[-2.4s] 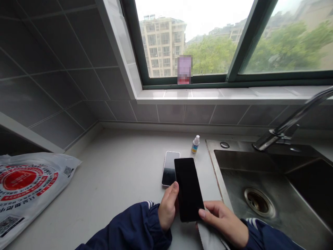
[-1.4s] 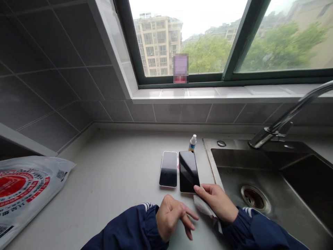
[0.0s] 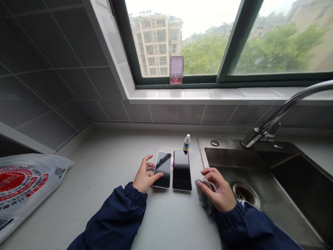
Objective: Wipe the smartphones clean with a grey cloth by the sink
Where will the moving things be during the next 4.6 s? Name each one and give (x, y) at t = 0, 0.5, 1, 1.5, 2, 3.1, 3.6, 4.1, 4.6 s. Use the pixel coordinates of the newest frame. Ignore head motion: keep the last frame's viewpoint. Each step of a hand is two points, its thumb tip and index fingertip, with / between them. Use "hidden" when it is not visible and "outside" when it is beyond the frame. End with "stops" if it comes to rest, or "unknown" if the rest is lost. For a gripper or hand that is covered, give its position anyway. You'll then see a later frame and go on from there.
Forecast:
smartphone with rounded light-colored edges: (162, 169) (157, 175) (151, 179) (150, 177) (168, 178) (169, 178) (170, 183) (169, 180) (171, 184)
grey cloth: (204, 193) (206, 196) (206, 194) (206, 194) (202, 159) (172, 196) (170, 165) (172, 184) (170, 167)
left hand: (162, 172)/(152, 157) (154, 173)/(157, 165) (146, 177)/(158, 166) (146, 166)/(159, 168) (160, 166)/(180, 169) (152, 164)/(171, 160) (156, 165)/(171, 159) (155, 164)/(172, 160) (162, 167)/(176, 163)
right hand: (200, 182)/(206, 185) (204, 178)/(210, 181) (204, 176)/(207, 179) (203, 176)/(208, 181) (205, 155)/(206, 155) (170, 228)/(162, 205) (173, 177)/(167, 163) (168, 219)/(163, 201) (174, 178)/(168, 169)

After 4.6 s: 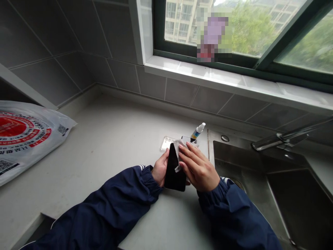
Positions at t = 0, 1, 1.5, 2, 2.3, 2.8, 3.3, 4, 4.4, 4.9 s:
smartphone with rounded light-colored edges: (176, 167) (176, 167) (175, 163) (180, 170) (180, 176) (179, 176) (179, 177) (179, 176) (178, 168) (178, 173)
grey cloth: (180, 151) (181, 149) (178, 168) (182, 164) (185, 157) (184, 157) (185, 158) (186, 162) (178, 174) (185, 164)
left hand: (170, 149)/(184, 148) (167, 147)/(185, 148) (162, 144)/(186, 151) (173, 151)/(188, 153) (174, 154)/(187, 152) unknown
right hand: (182, 163)/(177, 153) (182, 167)/(176, 160) (168, 206)/(163, 182) (174, 189)/(172, 164) (177, 178)/(175, 155) (175, 183)/(173, 158) (174, 187)/(172, 161) (174, 190)/(174, 164) (168, 196)/(165, 186) (174, 190)/(174, 168)

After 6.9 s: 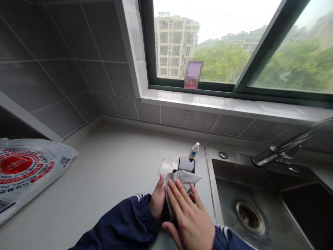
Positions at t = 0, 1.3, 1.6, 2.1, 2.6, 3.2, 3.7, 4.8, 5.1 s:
grey cloth: (180, 185) (183, 179) (182, 187) (175, 203) (175, 199) hidden hidden (179, 194) (175, 198)
left hand: (164, 173)/(188, 177) (166, 174)/(188, 176) (167, 173)/(189, 177) (162, 171)/(187, 186) (163, 171)/(186, 181) (167, 173)/(188, 174) (168, 174)/(188, 173) (170, 175)/(190, 180) (168, 174)/(188, 181)
right hand: (166, 219)/(166, 189) (176, 210)/(172, 183) (171, 225)/(168, 193) outside/(160, 231) (167, 239)/(163, 203) unknown

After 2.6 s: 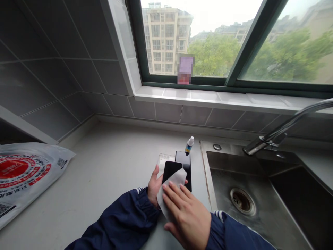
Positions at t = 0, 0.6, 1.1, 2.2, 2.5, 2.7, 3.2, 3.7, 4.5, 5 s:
smartphone with rounded light-colored edges: (171, 186) (173, 191) (173, 193) (171, 191) (173, 188) (173, 188) (173, 189) (174, 193) (173, 192) (174, 198)
grey cloth: (172, 190) hidden hidden (175, 185) (172, 189) (171, 192) (173, 188) (177, 180) stops
left hand: (159, 165)/(182, 173) (163, 166)/(183, 166) (165, 168)/(183, 165) (166, 168)/(185, 171) (165, 168)/(184, 172) (164, 167)/(183, 173) (163, 166)/(185, 171) (167, 169)/(186, 171) (166, 171)/(180, 169) (167, 170)/(183, 167)

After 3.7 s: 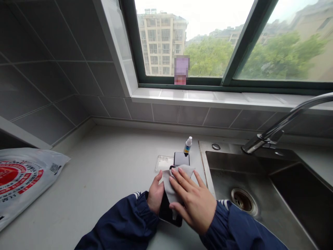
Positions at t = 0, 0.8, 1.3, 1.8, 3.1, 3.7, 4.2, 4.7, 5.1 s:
smartphone with rounded light-colored edges: (173, 196) (173, 195) (174, 201) (176, 210) (176, 200) (173, 202) (173, 207) stops
grey cloth: (176, 182) (173, 181) (175, 180) (177, 194) (169, 202) (169, 214) (169, 193) (170, 197) (170, 203)
left hand: (165, 171)/(185, 173) (165, 173)/(179, 170) (166, 172)/(182, 168) (168, 178)/(193, 190) (161, 170)/(182, 169) (161, 172)/(185, 170) (163, 174)/(193, 186) (162, 173)/(186, 173) (163, 173)/(182, 170)
right hand: (173, 206)/(168, 179) (167, 204)/(165, 178) (172, 195)/(170, 172) (181, 182)/(176, 178) (172, 209)/(161, 192) (168, 226)/(159, 208) (176, 195)/(175, 185) (173, 201)/(170, 186) (169, 207)/(170, 191)

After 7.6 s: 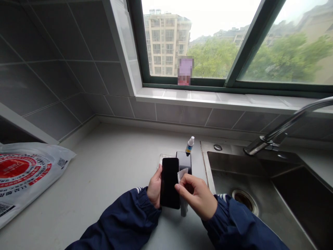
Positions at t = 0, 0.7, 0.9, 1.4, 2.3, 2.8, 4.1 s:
smartphone with rounded light-colored edges: (170, 183) (170, 184) (171, 185) (172, 190) (173, 194) (178, 191) (175, 189)
grey cloth: (183, 189) (183, 204) (183, 202) (186, 197) (189, 192) (195, 185) (191, 180)
left hand: (163, 165)/(178, 167) (164, 165)/(178, 168) (166, 166)/(182, 170) (169, 168)/(185, 172) (172, 169)/(187, 175) (172, 171)/(190, 180) (170, 171)/(189, 179)
right hand: (176, 185)/(182, 192) (175, 186)/(184, 193) (177, 183)/(185, 190) (180, 178)/(188, 190) (184, 172)/(190, 182) (188, 168)/(190, 177) (185, 172)/(184, 178)

